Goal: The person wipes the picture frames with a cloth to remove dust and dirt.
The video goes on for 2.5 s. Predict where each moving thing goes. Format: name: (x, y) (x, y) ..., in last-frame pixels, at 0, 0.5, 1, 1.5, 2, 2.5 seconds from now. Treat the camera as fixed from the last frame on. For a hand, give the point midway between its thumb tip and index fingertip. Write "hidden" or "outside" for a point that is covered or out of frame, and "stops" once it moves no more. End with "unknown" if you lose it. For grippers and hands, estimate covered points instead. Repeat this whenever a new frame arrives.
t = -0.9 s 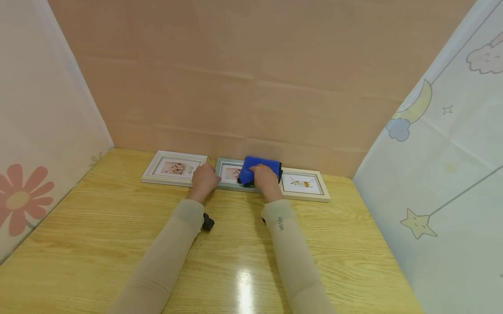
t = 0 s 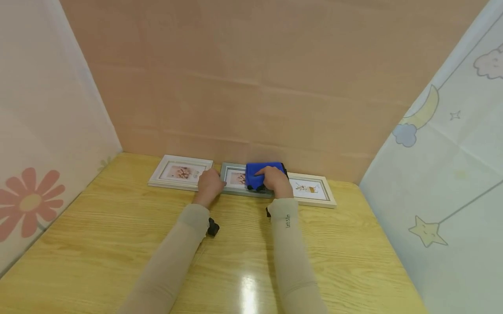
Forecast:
blue cloth with black trim: (265, 175) (258, 177) (259, 175) (258, 177) (254, 177) hidden
right hand: (264, 177) (258, 178) (260, 179) (258, 181) (252, 180) unknown

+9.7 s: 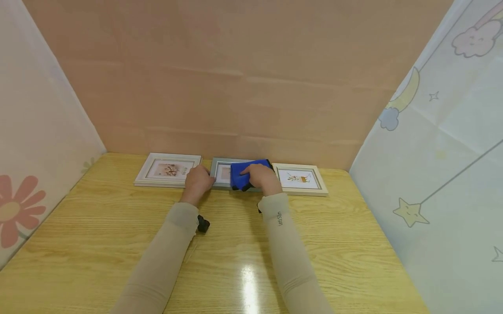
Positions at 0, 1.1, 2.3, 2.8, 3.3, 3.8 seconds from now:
blue cloth with black trim: (251, 174) (238, 173) (258, 169) (252, 172) (254, 173) (244, 183)
right hand: (250, 176) (234, 176) (257, 170) (256, 172) (259, 173) (246, 184)

